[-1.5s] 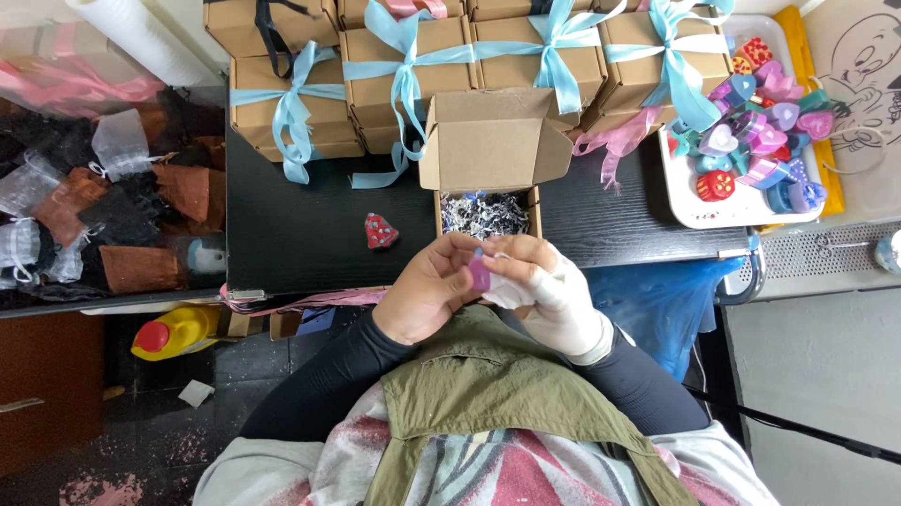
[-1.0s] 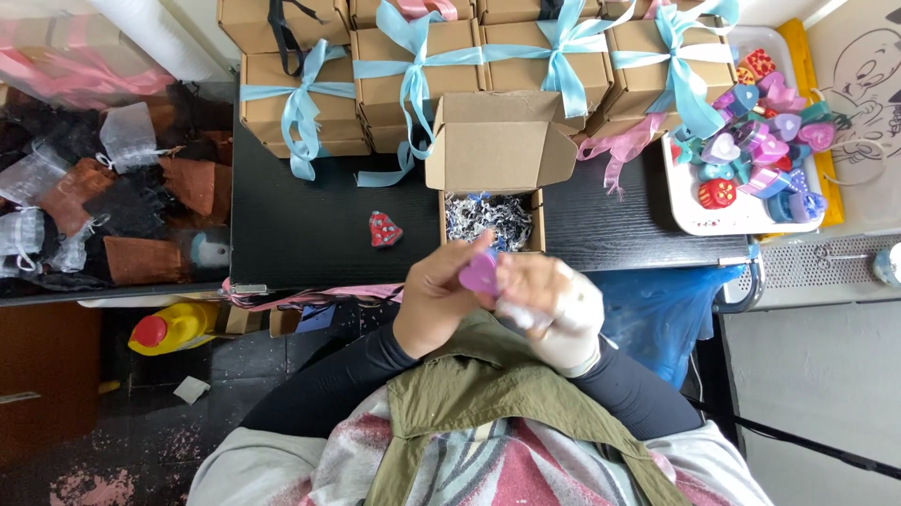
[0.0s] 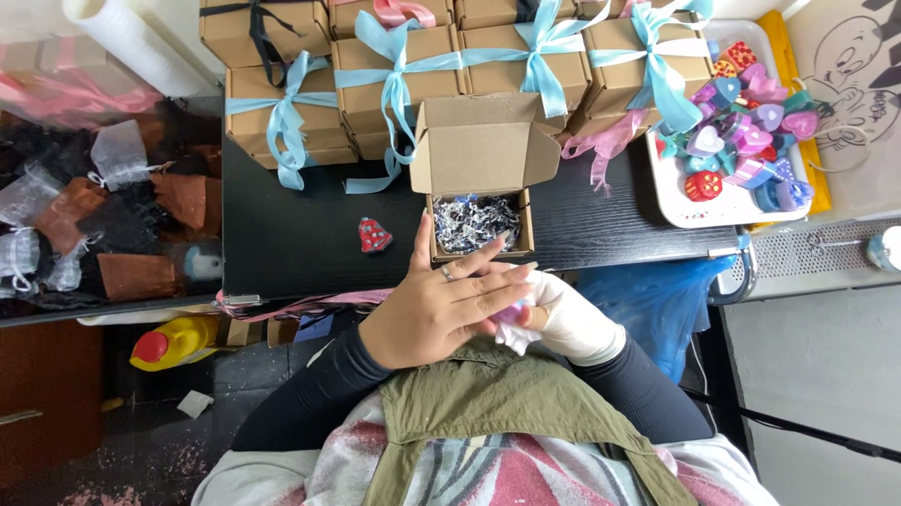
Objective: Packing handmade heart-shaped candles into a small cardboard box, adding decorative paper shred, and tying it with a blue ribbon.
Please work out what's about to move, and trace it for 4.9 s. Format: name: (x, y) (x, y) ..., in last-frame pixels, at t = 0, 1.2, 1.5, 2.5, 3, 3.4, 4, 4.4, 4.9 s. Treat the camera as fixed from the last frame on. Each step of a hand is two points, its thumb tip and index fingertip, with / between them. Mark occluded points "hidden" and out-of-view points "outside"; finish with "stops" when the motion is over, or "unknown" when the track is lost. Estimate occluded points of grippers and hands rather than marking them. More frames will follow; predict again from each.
pink-purple heart candle with blue base: (510, 309) (338, 228) stops
pink-purple heart candle with blue base: (750, 171) (781, 181) (707, 214) (480, 303) (451, 283) (497, 303) (447, 298) (308, 275) (333, 236)
crumpled white wipe: (517, 335) hidden hidden (512, 306) (491, 326) (483, 322) (516, 307) (590, 208) (650, 171)
left hand: (497, 333)/(529, 292) (358, 248)/(332, 209) (390, 245)/(383, 219) (475, 323)/(485, 267) (452, 306)/(445, 268) (498, 322)/(502, 287) (459, 312)/(448, 283) (322, 286)/(302, 271) (346, 249)/(323, 235)
right hand: (526, 313)/(474, 273) (770, 207)/(810, 201) (685, 244)/(721, 217) (481, 336)/(491, 303) (507, 327)/(492, 322) (532, 305)/(485, 243) (513, 322)/(483, 265) (570, 226)/(594, 200) (641, 197)/(641, 192)

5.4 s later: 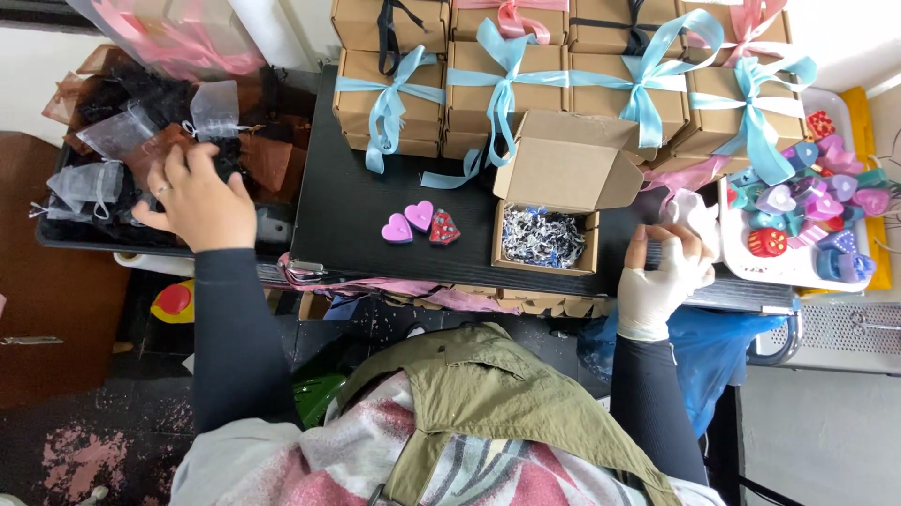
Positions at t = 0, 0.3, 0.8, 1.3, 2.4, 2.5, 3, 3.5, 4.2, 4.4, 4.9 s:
white organza pouch: (215, 108) (215, 108) (215, 108) (219, 98) (122, 105) (132, 120) (145, 83) (266, 134) (540, 260) (543, 260) (485, 327)
white organza pouch: (117, 132) (117, 132) (117, 132) (117, 132) (90, 94) (109, 115) (135, 75) (286, 140) (490, 264) (427, 261) (383, 266)
black organza pouch: (219, 160) (219, 158) (220, 141) (230, 150) hidden hidden hidden (278, 213) (460, 321) (443, 301) hidden
left hand: (234, 182)/(212, 157) (232, 189)/(215, 170) (235, 161)/(218, 172) (196, 131)/(185, 154) (99, 106)/(119, 122) (117, 125)/(131, 141) (159, 117)/(147, 117) (243, 146)/(251, 139) (480, 265)/(480, 265) (432, 233)/(451, 242) (385, 230)/(356, 242)
right hand: (641, 232)/(648, 234) (639, 231)/(647, 233) (634, 229)/(642, 231) (635, 230)/(642, 233) (647, 225)/(651, 233) (646, 226)/(648, 236) (643, 227)/(647, 234) (645, 226)/(644, 235) (523, 287)/(561, 256) (555, 274)/(570, 273) (508, 319)/(517, 298)

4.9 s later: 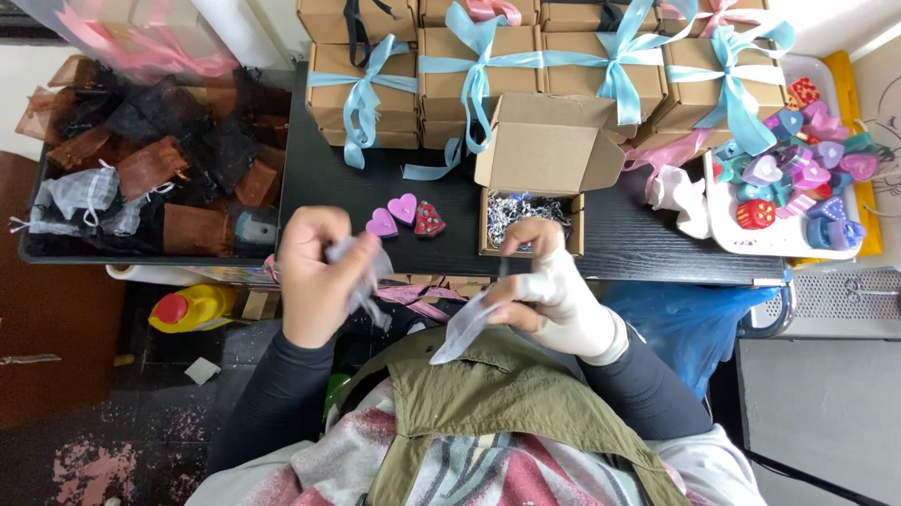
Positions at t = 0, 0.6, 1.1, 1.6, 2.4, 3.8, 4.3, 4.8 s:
pink-purple heart candle with blue base: (380, 224) (380, 224) (380, 224) (380, 224) (442, 253) (471, 277) (485, 330) (493, 324)
white organza pouch: (466, 326) (447, 328) (419, 311) (383, 295) (368, 271) (472, 275) (490, 316) (496, 312)
white organza pouch: (362, 270) (413, 341) hidden hidden hidden hidden (453, 331) (454, 325)
left hand: (359, 233)/(331, 248) (450, 365)/(468, 300) (450, 360)/(449, 265) (408, 318)/(397, 292) (366, 285)/(351, 256) (502, 309)/(481, 261) (486, 286)/(507, 296) (447, 253)/(502, 244)
right hand: (490, 316)/(498, 294) (464, 334)/(459, 314) (434, 308)/(413, 289) (413, 234)/(400, 215) (420, 293)/(433, 233) (477, 316)/(489, 293) (507, 312)/(519, 296) (539, 293)/(559, 282)

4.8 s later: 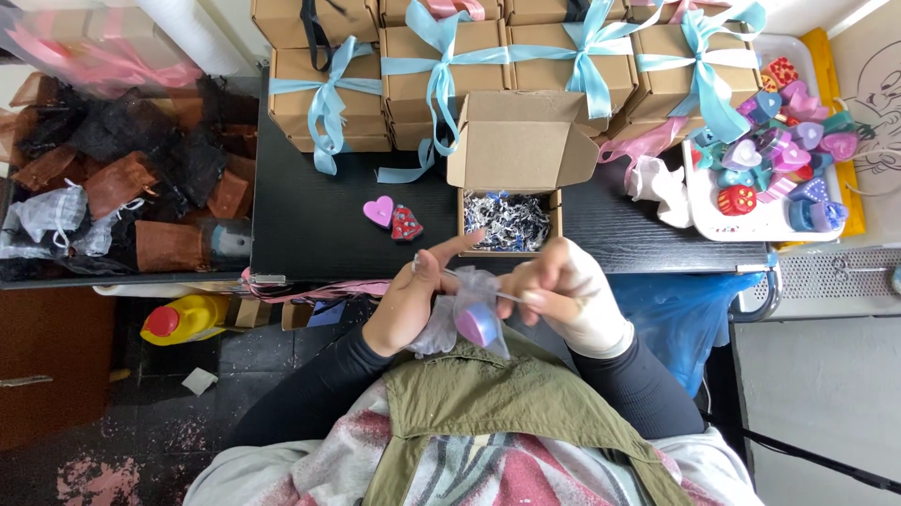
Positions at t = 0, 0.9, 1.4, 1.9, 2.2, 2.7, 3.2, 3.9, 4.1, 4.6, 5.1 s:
pink-purple heart candle with blue base: (377, 211) (377, 211) (377, 211) (377, 211) (377, 211) (406, 252) (521, 287) (539, 283) (560, 272) (532, 280) (538, 354)
pink-purple heart candle with blue base: (476, 325) (501, 236) (480, 215) stops
white organza pouch: (477, 312) (512, 229) (490, 209) (482, 210) (475, 210) (483, 206) stops
white organza pouch: (436, 327) (439, 273) hidden hidden hidden hidden (444, 288) (486, 261) (512, 256) (486, 269) (467, 322)
left hand: (425, 256)/(482, 242) (476, 275)/(466, 229) (472, 263)/(479, 254) (412, 238)/(399, 213) (389, 242)/(367, 179) (409, 269)/(400, 216) (485, 283)/(469, 206) (439, 236)/(455, 220) (454, 280)/(441, 246) (472, 298)/(479, 295) (475, 297)/(467, 280)
right hand: (520, 290)/(540, 278) (513, 226)/(524, 211) (488, 203)/(505, 186) (503, 208)/(512, 193) (473, 232)/(483, 206) (519, 238)/(518, 230) (532, 309)/(510, 256) (544, 309)/(520, 266) (578, 293)/(545, 243) (556, 294)/(519, 258) (558, 384)/(523, 339)

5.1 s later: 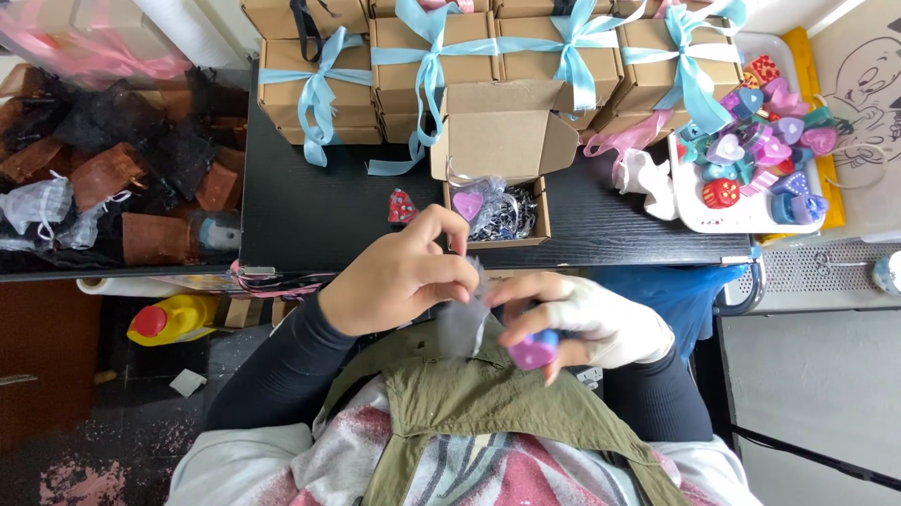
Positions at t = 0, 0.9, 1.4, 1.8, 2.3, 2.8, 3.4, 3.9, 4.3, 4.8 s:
pink-purple heart candle with blue base: (532, 350) (518, 346) (514, 295) (479, 291) (469, 303) (460, 310) (449, 308) (500, 264) (540, 216) (517, 219)
white organza pouch: (462, 318) (478, 299) (481, 291) (476, 290) (483, 301) (473, 299) (462, 307) (511, 259) (543, 205) (512, 210)
left hand: (470, 293)/(462, 276) (487, 356)/(504, 296) (478, 300)/(479, 266) (481, 307)/(489, 276) (490, 330)/(483, 284) (469, 264)/(481, 273) (442, 241)/(461, 249) (446, 247)/(458, 230) (481, 256)/(481, 246) (458, 269)/(474, 257)
right hand: (552, 380)/(517, 335) (520, 370)/(490, 333) (507, 329)/(528, 274) (487, 343)/(490, 294) (508, 316)/(517, 298) (499, 317)/(508, 303) (531, 359)/(562, 345) (508, 275)/(504, 258) (548, 205)/(550, 197) (511, 218)/(518, 189)

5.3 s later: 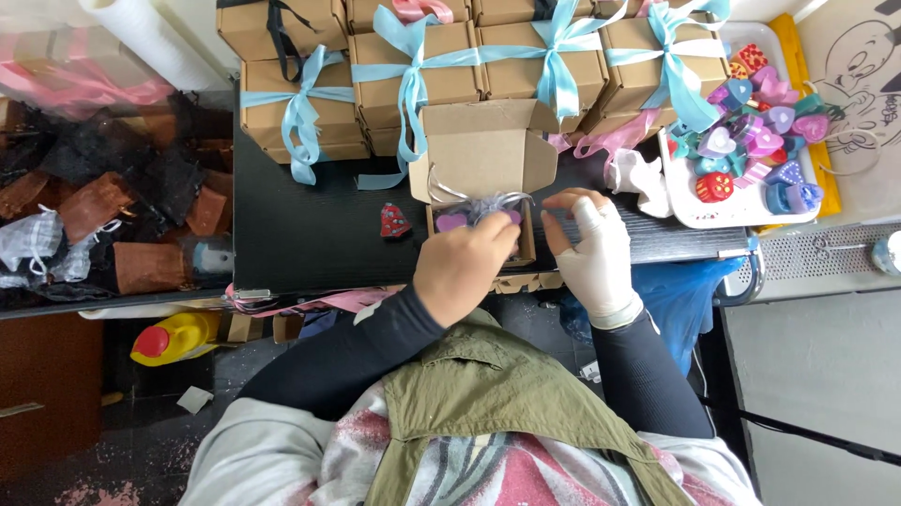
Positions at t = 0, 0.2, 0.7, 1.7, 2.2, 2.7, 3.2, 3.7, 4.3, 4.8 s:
red dotted candle: (394, 221) (394, 221) (394, 221) (393, 235) (491, 299) (473, 321) (499, 294) (485, 298) (513, 323) (486, 332)
black organza pouch: hidden hidden hidden hidden hidden (428, 276) (471, 245) (482, 255) (439, 341) (438, 330)
left hand: (511, 249)/(514, 232) (515, 237)/(512, 218) (504, 236)/(508, 211) (405, 251)/(374, 207) (479, 333)/(483, 268) (384, 227)/(414, 202) (455, 283)/(422, 202) (449, 264)/(455, 263) (433, 279)/(445, 295) (447, 294)/(445, 290)
right hand: (543, 218)/(549, 206) (531, 222)/(547, 202) (523, 256)/(513, 247) (514, 264)/(513, 261) (509, 316)/(476, 274) (483, 345)/(461, 309) (498, 320)/(488, 282) (483, 311)/(476, 279) (530, 331)/(505, 304) (503, 356)/(476, 326)

